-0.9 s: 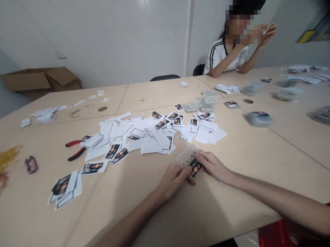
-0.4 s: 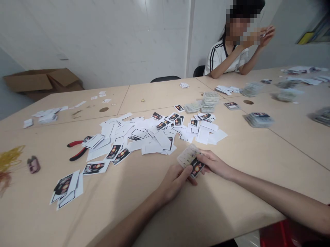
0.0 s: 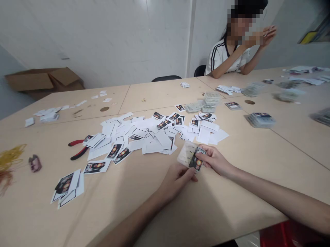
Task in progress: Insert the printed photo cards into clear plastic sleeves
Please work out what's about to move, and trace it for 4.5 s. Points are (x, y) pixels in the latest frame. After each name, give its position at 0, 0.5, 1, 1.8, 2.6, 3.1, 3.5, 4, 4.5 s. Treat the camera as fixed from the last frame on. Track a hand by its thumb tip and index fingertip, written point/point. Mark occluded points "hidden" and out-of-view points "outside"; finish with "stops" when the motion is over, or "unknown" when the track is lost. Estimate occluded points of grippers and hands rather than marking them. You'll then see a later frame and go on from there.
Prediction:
clear plastic sleeve with photo card: (192, 156) (192, 156) (192, 156) (196, 162) (197, 166) (193, 158) (188, 148) (193, 155) (260, 116)
left hand: (194, 169)/(198, 182) (193, 168)/(196, 180) (193, 168)/(197, 180) (195, 170)/(187, 154) (196, 171)/(195, 172) (189, 163)/(185, 166) (184, 158)/(185, 158) (195, 174)/(196, 161) (190, 171)/(195, 168)
right hand: (195, 155)/(198, 159) (193, 161)/(190, 157) (193, 161)/(191, 159) (197, 161)/(200, 159) (199, 155)/(197, 163) (204, 141)/(195, 150) (198, 150)/(194, 139) (191, 167)/(191, 137) (260, 115)/(267, 110)

